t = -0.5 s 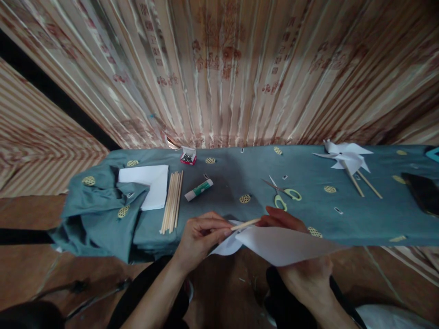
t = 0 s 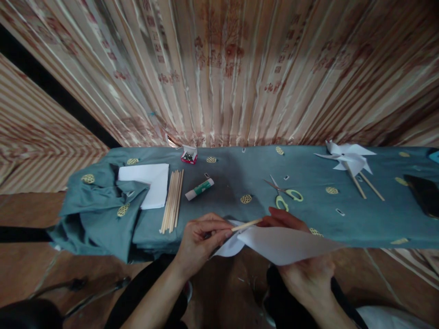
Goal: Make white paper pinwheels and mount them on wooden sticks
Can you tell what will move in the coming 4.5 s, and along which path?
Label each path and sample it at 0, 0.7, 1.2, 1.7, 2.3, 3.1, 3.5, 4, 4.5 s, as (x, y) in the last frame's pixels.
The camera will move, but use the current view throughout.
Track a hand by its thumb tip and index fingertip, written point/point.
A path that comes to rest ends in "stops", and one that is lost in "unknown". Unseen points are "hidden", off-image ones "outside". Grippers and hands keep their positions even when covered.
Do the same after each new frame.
white paper pinwheel: (261, 242) (266, 244) (253, 222) (244, 223) (243, 227) stops
wooden stick: (244, 226) (246, 227) (236, 254) (226, 279) (237, 284) (234, 282) (235, 283) (238, 281) (239, 281)
left hand: (234, 231)/(236, 230) (236, 231)/(238, 230) (237, 230)/(235, 243) (245, 243)/(243, 250) (250, 254)/(247, 252) stops
right hand: (267, 242)/(269, 212) (269, 246)/(273, 218) (260, 222)/(261, 208) (251, 221)/(249, 214) (251, 226)/(244, 218) stops

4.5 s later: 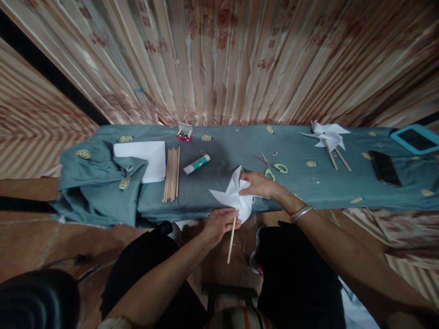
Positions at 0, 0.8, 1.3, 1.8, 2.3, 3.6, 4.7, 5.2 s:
left hand: (242, 211)/(238, 213) (242, 212)/(239, 213) (242, 212)/(239, 213) (242, 210)/(239, 212) (242, 211)/(239, 212) (243, 213)/(244, 220) stops

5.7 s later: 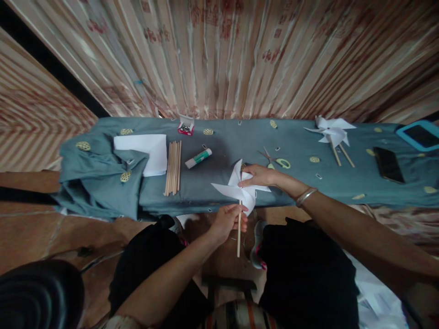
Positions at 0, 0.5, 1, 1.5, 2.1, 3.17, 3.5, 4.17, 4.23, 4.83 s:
white paper pinwheel: (239, 187) (242, 174) (226, 149) (224, 146) (202, 153) (196, 154) (201, 155) (209, 155) (209, 155) (242, 142)
wooden stick: (239, 224) (240, 213) (231, 188) (233, 182) (231, 179) (175, 161) (178, 161) (192, 151) (202, 150) (267, 176)
left hand: (246, 204)/(248, 212) (247, 193)/(249, 199) (235, 169)/(238, 172) (235, 164)/(236, 168) (235, 166)/(237, 168) (184, 168)/(184, 163) (186, 166)/(187, 162) (197, 160)/(199, 152) (204, 160)/(208, 152) (263, 176)/(272, 169)
right hand: (238, 186)/(241, 184) (252, 157)/(252, 155) (257, 171)/(253, 180) (231, 199)/(236, 206) (230, 199)/(235, 207) (211, 177)/(207, 157) (216, 173)/(211, 160) (223, 170)/(223, 164) (225, 171)/(225, 164) (250, 169)/(244, 165)

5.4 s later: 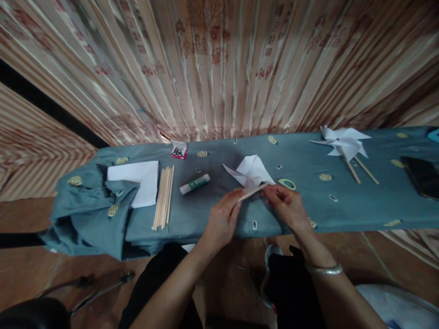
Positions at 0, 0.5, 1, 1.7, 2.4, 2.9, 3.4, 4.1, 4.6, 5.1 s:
white paper pinwheel: (250, 174) (250, 174) (250, 174) (250, 174) (250, 174) (249, 176) (240, 191) (239, 200) stops
wooden stick: (250, 193) (217, 189) (213, 190) (178, 176) (188, 178) (205, 180) (223, 210) (228, 208) (241, 180) (244, 180)
left hand: (240, 203)/(248, 196) (226, 193)/(228, 193) (213, 199)/(217, 197) (182, 185)/(182, 182) (187, 185)/(191, 179) (210, 191)/(212, 186) (228, 194)/(231, 198) (243, 209)/(239, 202) (245, 213)/(238, 207) (243, 212)/(237, 204)
right hand: (265, 189)/(262, 191) (276, 175)/(275, 170) (271, 175)/(270, 171) (280, 176)/(278, 171) (266, 184)/(260, 174) (262, 192)/(253, 175) (251, 208)/(242, 196) (261, 200)/(261, 187) (258, 203)/(255, 191) (254, 206)/(254, 192)

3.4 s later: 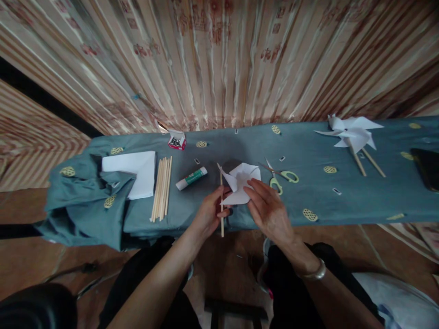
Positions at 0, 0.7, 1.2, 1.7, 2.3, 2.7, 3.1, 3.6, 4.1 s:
white paper pinwheel: (240, 183) (239, 193) (241, 195) (241, 194) (239, 195) (235, 192) (234, 191) (239, 192) (282, 172)
wooden stick: (222, 203) (226, 200) (240, 171) (243, 172) (247, 172) (239, 168) (238, 166) (240, 169) (212, 180)
left hand: (228, 186)/(231, 190) (243, 202)/(239, 194) (245, 207)/(238, 199) (243, 205)/(237, 197) (242, 207)/(238, 195) (237, 199)/(232, 190) (235, 197)/(230, 188) (239, 201)/(236, 192) (204, 191)/(211, 182)
right hand: (251, 200)/(242, 188) (261, 192)/(261, 179) (258, 196)/(256, 183) (254, 199)/(255, 184) (252, 199)/(252, 184) (248, 198)/(247, 184) (248, 199)/(247, 183) (241, 199)/(242, 191) (282, 179)/(285, 172)

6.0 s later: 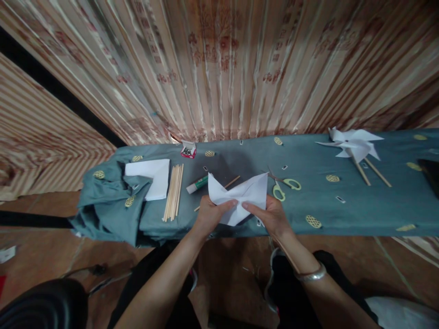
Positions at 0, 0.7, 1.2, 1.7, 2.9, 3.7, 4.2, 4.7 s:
white paper pinwheel: (239, 197) (168, 176) (127, 180) (122, 185) (125, 185) (130, 186) (135, 184) (191, 191)
left hand: (239, 201)/(234, 195) (175, 180)/(165, 172) (133, 184)/(121, 174) (126, 187)/(118, 178) (127, 187)/(121, 178) (132, 188)/(127, 180) (136, 186)/(132, 178) (189, 193)/(185, 186)
right hand: (243, 204)/(243, 196) (251, 196)/(250, 190) (206, 167)/(201, 166) (188, 154)/(188, 153) (186, 154)/(189, 151) (186, 155)/(188, 155) (187, 150)/(187, 154) (240, 183)/(239, 185)

